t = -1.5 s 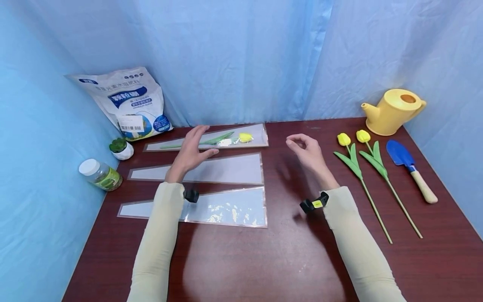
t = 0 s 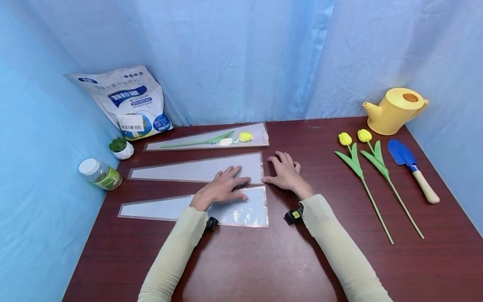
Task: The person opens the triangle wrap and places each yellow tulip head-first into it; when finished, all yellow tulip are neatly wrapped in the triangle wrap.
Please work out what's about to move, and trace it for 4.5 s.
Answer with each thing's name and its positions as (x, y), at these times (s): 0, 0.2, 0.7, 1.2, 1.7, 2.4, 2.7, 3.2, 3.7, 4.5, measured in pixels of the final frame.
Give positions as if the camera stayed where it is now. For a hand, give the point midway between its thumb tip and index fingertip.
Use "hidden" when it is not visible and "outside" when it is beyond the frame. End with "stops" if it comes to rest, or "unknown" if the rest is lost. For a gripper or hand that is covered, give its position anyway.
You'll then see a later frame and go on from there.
left hand: (253, 188) (253, 188) (253, 189) (253, 188) (253, 169) (254, 163) stops
right hand: (268, 168) (268, 167) (266, 166) (258, 164) (262, 159) (263, 155) (259, 155) stops

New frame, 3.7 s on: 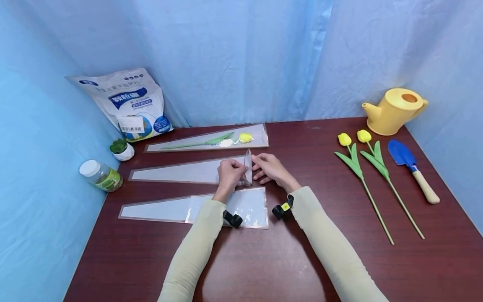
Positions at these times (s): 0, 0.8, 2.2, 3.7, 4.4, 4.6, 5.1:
right hand: (255, 158) (258, 159) (268, 168) (327, 156) (362, 163) (364, 169) (367, 186)

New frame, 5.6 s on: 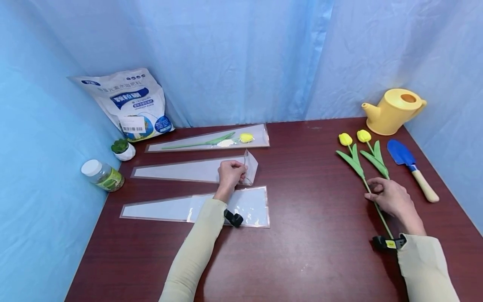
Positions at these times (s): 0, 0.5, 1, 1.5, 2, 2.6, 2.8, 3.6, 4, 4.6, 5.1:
yellow tulip with green stem: (364, 179) (365, 176) (363, 174) (363, 171) (360, 169) (356, 165) (354, 163) (347, 159) (346, 159) (337, 154) (319, 153)
right hand: (368, 188) (368, 187) (362, 183) (361, 179) (355, 176) (348, 169) (343, 166) (335, 161) (333, 158) (324, 155) (309, 153)

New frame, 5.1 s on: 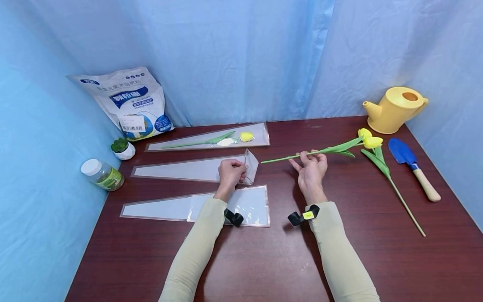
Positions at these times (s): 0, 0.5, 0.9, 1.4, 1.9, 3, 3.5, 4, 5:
yellow tulip with green stem: (320, 152) (312, 151) (310, 151) (308, 151) (300, 152) (289, 153) (292, 154) (271, 157) (260, 160)
right hand: (310, 152) (301, 151) (298, 152) (296, 151) (294, 150) (290, 149) (300, 149) (287, 151) (280, 153)

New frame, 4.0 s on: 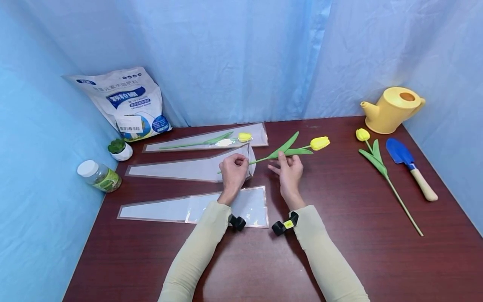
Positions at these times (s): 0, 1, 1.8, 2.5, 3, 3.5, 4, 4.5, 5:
yellow tulip with green stem: (269, 158) (258, 161) (253, 161) (247, 164) (241, 164) (238, 165) (232, 168) (231, 168) (235, 166)
left hand: (251, 159) (254, 159) (252, 158) (254, 158) (252, 157) (254, 157) (256, 157) (262, 156) (230, 145)
right hand: (285, 152) (278, 153) (287, 152) (279, 155) (278, 155) (277, 156) (270, 158) (270, 158) (275, 157)

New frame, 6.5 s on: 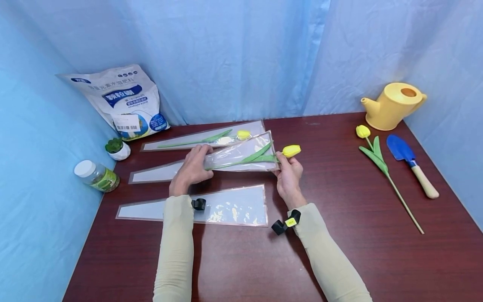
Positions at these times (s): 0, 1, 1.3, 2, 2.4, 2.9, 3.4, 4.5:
yellow tulip with green stem: (241, 163) (239, 160) (236, 162) (230, 163) (226, 163) (212, 166) (204, 168) (200, 167)
left hand: (217, 161) (224, 158) (223, 157) (226, 158) (226, 158) (226, 157) (225, 157) (221, 157)
right hand: (281, 152) (280, 152) (288, 147) (283, 147) (285, 147) (276, 149) (270, 152) (268, 165)

